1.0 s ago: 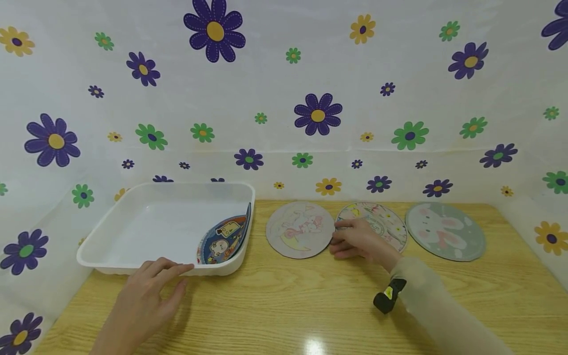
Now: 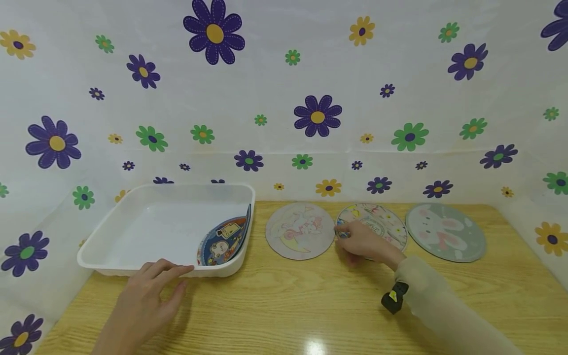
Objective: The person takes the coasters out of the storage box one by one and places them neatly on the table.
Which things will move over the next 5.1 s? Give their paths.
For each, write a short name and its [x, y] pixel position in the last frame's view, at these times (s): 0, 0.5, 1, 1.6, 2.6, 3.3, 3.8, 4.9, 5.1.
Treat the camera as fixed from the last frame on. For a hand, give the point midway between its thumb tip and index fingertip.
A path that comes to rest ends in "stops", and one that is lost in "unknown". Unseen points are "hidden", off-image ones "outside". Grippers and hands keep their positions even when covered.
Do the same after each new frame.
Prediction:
right hand: [324, 231] [320, 232] [315, 232] [316, 229] [327, 230] [330, 234] [325, 234] [301, 233] [297, 234]

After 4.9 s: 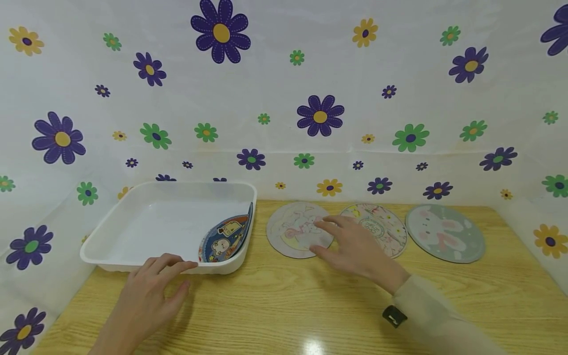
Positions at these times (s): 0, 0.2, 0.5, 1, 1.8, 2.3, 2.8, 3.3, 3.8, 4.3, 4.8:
right hand: [302, 231] [298, 232] [293, 234] [285, 235] [273, 234] [266, 230] [253, 227] [246, 223] [239, 221] stops

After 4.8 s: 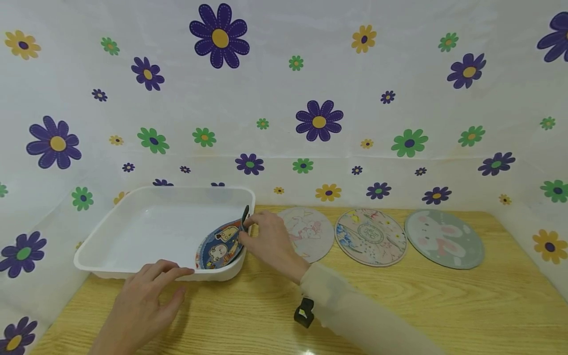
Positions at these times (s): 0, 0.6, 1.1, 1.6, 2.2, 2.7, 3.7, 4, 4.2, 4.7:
blue cartoon toast coaster: [225, 243] [237, 229] [246, 229] [243, 227] [242, 224] [242, 223] [254, 207] [258, 207] [261, 208] [269, 213]
right hand: [236, 227] [243, 213] [251, 211] [251, 210] [252, 210] [256, 209] [274, 198] [278, 199] [282, 200] [290, 204]

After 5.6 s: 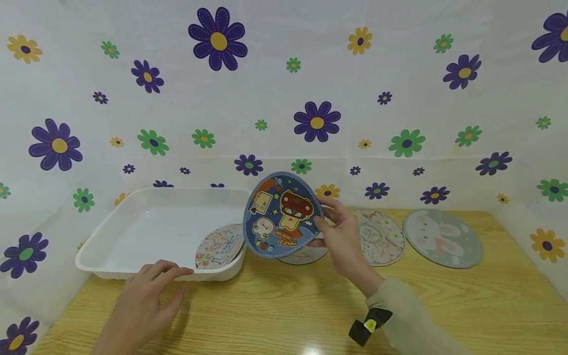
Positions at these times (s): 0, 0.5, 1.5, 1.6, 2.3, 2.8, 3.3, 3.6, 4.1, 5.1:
blue cartoon toast coaster: [281, 216] [292, 219] [311, 232] [314, 234] [332, 244] [342, 247] [351, 250] [360, 250] [372, 250] [397, 258]
right hand: [304, 205] [314, 208] [332, 221] [335, 222] [353, 230] [362, 234] [372, 236] [380, 237] [392, 237] [417, 253]

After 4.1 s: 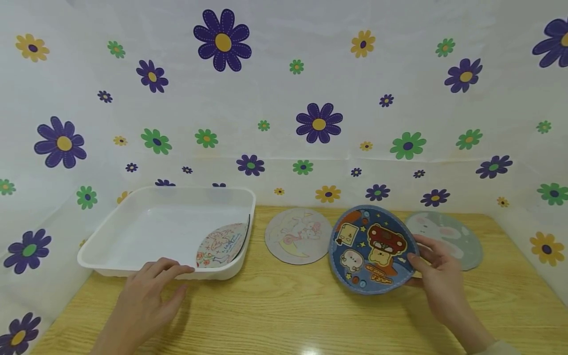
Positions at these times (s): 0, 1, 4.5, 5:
blue cartoon toast coaster: [372, 251] [397, 260] [435, 306] [434, 305]
right hand: [392, 239] [417, 255] [444, 283] [447, 279]

